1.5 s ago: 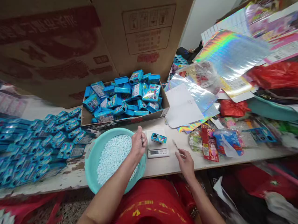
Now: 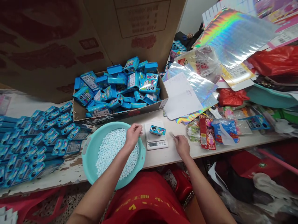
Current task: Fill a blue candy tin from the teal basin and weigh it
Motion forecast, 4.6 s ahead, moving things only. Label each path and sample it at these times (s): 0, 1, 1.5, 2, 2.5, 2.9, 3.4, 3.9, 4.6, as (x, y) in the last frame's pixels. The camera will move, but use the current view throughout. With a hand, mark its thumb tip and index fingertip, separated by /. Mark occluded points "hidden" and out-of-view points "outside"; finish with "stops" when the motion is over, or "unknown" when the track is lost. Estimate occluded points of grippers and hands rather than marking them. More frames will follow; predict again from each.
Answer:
blue candy tin: (157, 130) (118, 133) hidden hidden hidden hidden hidden hidden hidden
white paper sheet with handwriting: (181, 96) (181, 96) (181, 96) (179, 95) (197, 134) (192, 143) (187, 146) stops
white pen: (174, 138) (173, 136) hidden hidden hidden hidden (219, 137) (185, 189) (212, 161)
left hand: (143, 126)/(143, 128) (120, 140)/(117, 132) unknown
right hand: (175, 137)/(177, 139) (170, 136)/(169, 135) (179, 114)/(178, 116) (191, 104)/(190, 106) (224, 135)/(223, 137) (216, 143)/(216, 144) (211, 138)/(212, 136) (175, 182)/(173, 189) (198, 157)/(194, 156)

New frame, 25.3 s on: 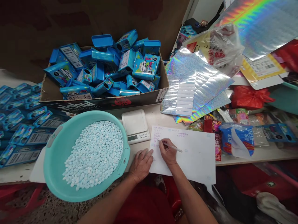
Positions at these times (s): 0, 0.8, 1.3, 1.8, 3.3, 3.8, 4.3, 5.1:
white pen: (170, 146) (172, 146) (171, 145) (171, 146) (176, 144) (206, 182) outside outside
left hand: (150, 160)/(152, 158) (150, 160)/(152, 158) (150, 160)/(152, 158) (150, 160)/(152, 158) (149, 159)/(152, 158) (149, 174)/(152, 173) (124, 210)/(130, 191) outside
right hand: (161, 141)/(161, 143) (163, 140)/(162, 142) (162, 140)/(161, 142) (161, 141)/(161, 142) (165, 139)/(166, 140) (185, 168)/(184, 165) (167, 218)/(166, 200) outside

